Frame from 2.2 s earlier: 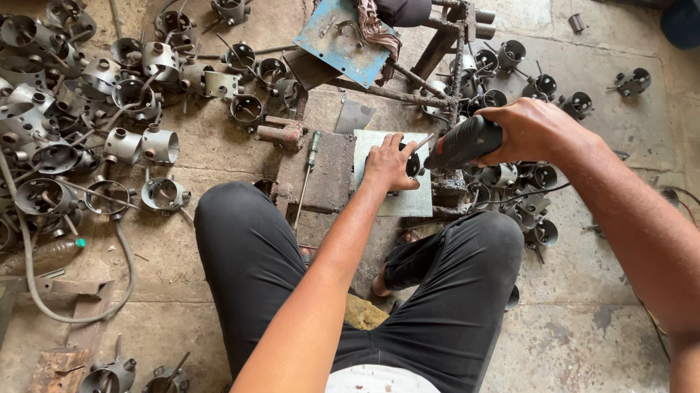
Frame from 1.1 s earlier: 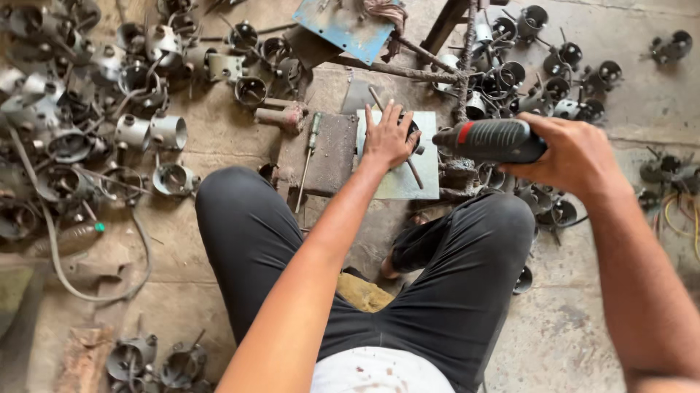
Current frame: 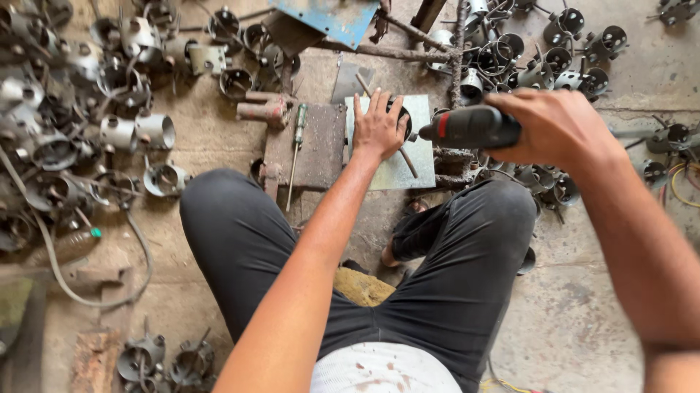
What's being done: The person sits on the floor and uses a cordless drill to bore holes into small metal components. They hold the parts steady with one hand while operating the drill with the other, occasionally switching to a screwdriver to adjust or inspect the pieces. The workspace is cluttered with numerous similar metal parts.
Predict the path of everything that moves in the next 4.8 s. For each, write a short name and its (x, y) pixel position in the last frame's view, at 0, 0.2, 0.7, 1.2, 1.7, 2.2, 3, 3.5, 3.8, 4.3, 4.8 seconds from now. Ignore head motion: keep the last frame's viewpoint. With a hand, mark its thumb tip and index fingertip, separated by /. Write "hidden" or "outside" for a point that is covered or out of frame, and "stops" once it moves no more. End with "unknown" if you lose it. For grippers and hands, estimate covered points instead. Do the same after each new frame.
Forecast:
dark gray electric drill with red switch: (470, 127) (465, 104) (462, 100) (458, 102) (458, 103) (457, 107) (455, 110) (450, 110) (449, 107) (455, 114) (453, 111)
right hand: (497, 148)/(487, 100) (481, 132)/(490, 85) (475, 135)/(482, 90) (469, 126)/(485, 88) (474, 129)/(480, 85) (474, 129)/(479, 91) (478, 129)/(477, 88) (478, 128)/(468, 87) (473, 124)/(472, 87) (489, 123)/(474, 85) (485, 148)/(454, 65)

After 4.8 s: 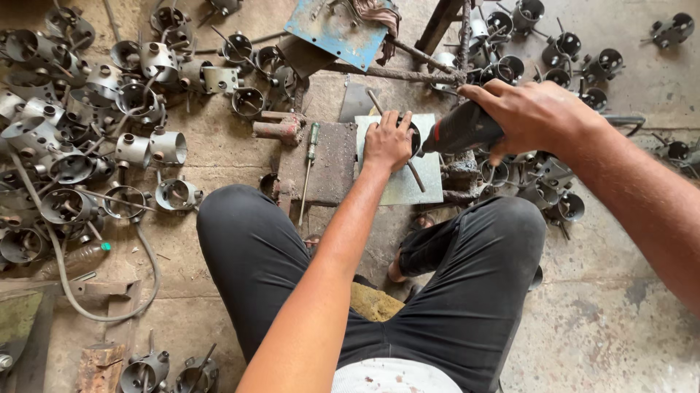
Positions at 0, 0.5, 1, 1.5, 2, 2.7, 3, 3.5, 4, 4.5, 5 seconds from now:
dark gray electric drill with red switch: (463, 129) (460, 128) (460, 125) (466, 125) (484, 135) (484, 143) (486, 145) (492, 151) (492, 149) (498, 153) (506, 166)
perforated metal cylinder with rod: (404, 140) (405, 140) (405, 139) (405, 139) (410, 148) (405, 158) stops
left hand: (410, 132)/(407, 113) (412, 131)/(410, 113) (415, 131)/(411, 112) (413, 133)/(410, 114) (419, 146)/(419, 125) (431, 170)/(403, 120) stops
right hand: (493, 164)/(464, 85) (481, 161)/(471, 104) (476, 145)/(476, 101) (485, 148)/(488, 100) (505, 164)/(502, 113) (496, 171)/(512, 112) (502, 172)/(515, 115) (508, 180)/(526, 124) (507, 178)/(525, 121) (508, 179)/(528, 129) (507, 186)/(538, 141)

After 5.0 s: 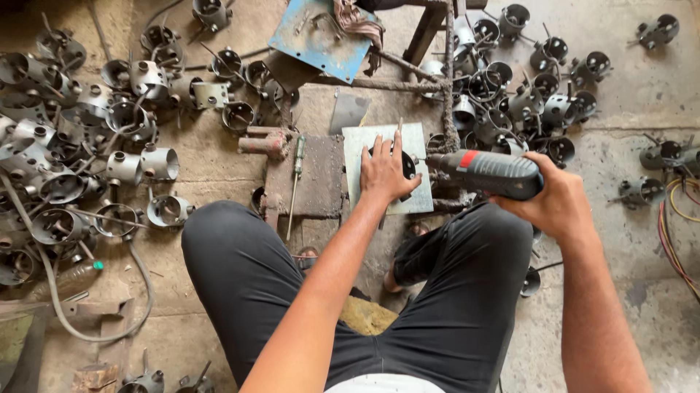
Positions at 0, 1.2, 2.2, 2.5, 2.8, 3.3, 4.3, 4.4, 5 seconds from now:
dark gray electric drill with red switch: (490, 174) (456, 125) (454, 124) (453, 128) (449, 127) (449, 129) (455, 127) (455, 129) (445, 130)
right hand: (492, 193)/(520, 149) (473, 152)/(479, 95) (475, 149)/(479, 104) (471, 151)/(474, 110) (469, 151)/(469, 111) (469, 151)/(471, 114) (489, 156)/(462, 96) (488, 152)/(459, 94) (463, 149)/(467, 117)

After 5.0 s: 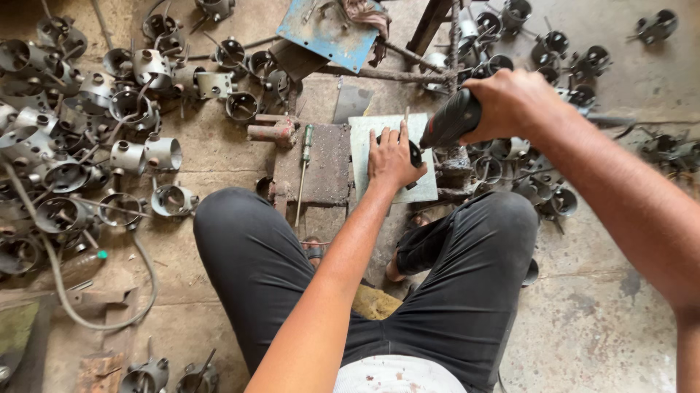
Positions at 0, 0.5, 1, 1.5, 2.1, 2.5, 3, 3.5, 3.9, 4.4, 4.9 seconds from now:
dark gray electric drill with red switch: (452, 119) (446, 111) (451, 112) (466, 95) (523, 222) (498, 230) stops
perforated metal cylinder with rod: (401, 156) (402, 157) (401, 156) (398, 155) (397, 166) (397, 156) (375, 139) (384, 149) (367, 149) (362, 143) (371, 156)
left hand: (424, 167)/(398, 121) (432, 166)/(389, 121) (431, 166)/(391, 119) (428, 168)/(390, 122) (404, 133)/(381, 119) (422, 175)/(401, 127) (337, 134)/(365, 124) (371, 131)/(366, 126) (354, 130)/(348, 110) (353, 142)/(335, 129) (356, 136)/(358, 131)
right hand: (470, 138)/(474, 106) (457, 132)/(476, 104) (461, 131)/(477, 98) (483, 122)/(498, 88) (515, 243)/(559, 225) (491, 261)/(526, 239) (485, 260)/(525, 236) (484, 259)/(521, 235) (481, 262)/(517, 231) (473, 262)/(528, 228) (472, 260)/(525, 230)

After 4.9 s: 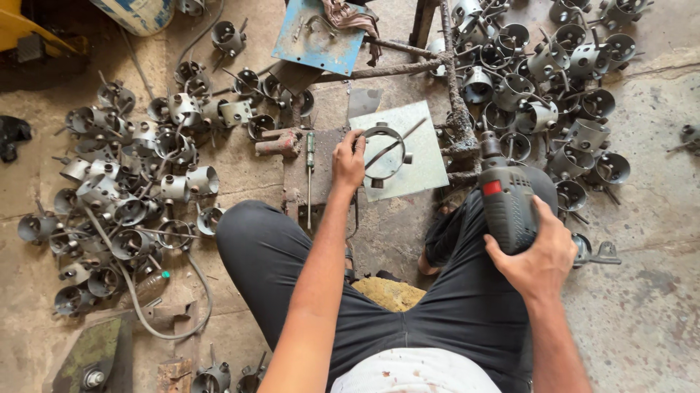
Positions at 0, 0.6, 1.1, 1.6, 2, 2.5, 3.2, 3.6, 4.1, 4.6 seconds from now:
dark gray electric drill with red switch: (506, 203) (503, 228) (429, 157) (410, 153) (399, 152) stops
perforated metal cylinder with rod: (382, 153) (403, 162) (329, 136) (275, 150) (288, 149) (280, 147) (288, 142) (295, 150) (303, 155) (307, 157)
green-handled screwdriver: (310, 172) (310, 172) (310, 172) (310, 172) (310, 172) (346, 184) (410, 206) (380, 206) (321, 201) (345, 205)
left hand: (363, 137)/(366, 132) (392, 147)/(392, 141) (294, 127)/(295, 117) (236, 147)/(240, 142) (245, 142)/(249, 134) (252, 136)/(253, 129) (256, 126)/(258, 122) (266, 134)/(265, 127) (283, 133)/(280, 125) (281, 138)/(276, 131)
right hand: (490, 239)/(540, 199) (490, 268)/(536, 224) (440, 191)/(464, 145) (426, 184)/(446, 145) (362, 166)/(374, 152) (342, 139)/(345, 141) (415, 211)/(413, 211) (392, 207)/(391, 202) (367, 214)/(372, 198) (393, 210)/(395, 199)

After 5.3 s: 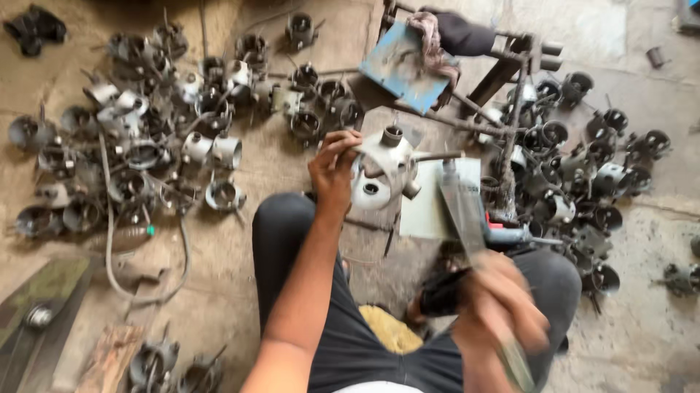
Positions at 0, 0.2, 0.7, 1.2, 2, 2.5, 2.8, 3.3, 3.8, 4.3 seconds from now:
perforated metal cylinder with rod: (382, 169) (378, 185) (370, 183) (380, 197) (370, 174) (416, 173) (439, 169) (439, 218) (381, 167) (372, 185)
green-handled screwdriver: (485, 284) (492, 287) (490, 295) (521, 302) (488, 271) (475, 231) (504, 219) (517, 206) (517, 253) (472, 244)
left hand: (357, 160)/(358, 152) (358, 168)/(358, 160) (346, 167)/(345, 163) (344, 181)/(345, 170) (335, 153)/(333, 146) (408, 195)/(396, 184) (413, 184)/(411, 186) (430, 225)/(446, 175) (392, 188)/(370, 133) (370, 198)/(368, 155)
right hand: (475, 279)/(471, 269) (492, 290)/(472, 288) (499, 299)/(472, 283) (546, 354)/(525, 343) (479, 272)/(470, 267) (438, 233)/(460, 232) (474, 212)/(484, 217) (491, 203)/(501, 206) (494, 253)/(501, 245) (461, 244)/(465, 230)

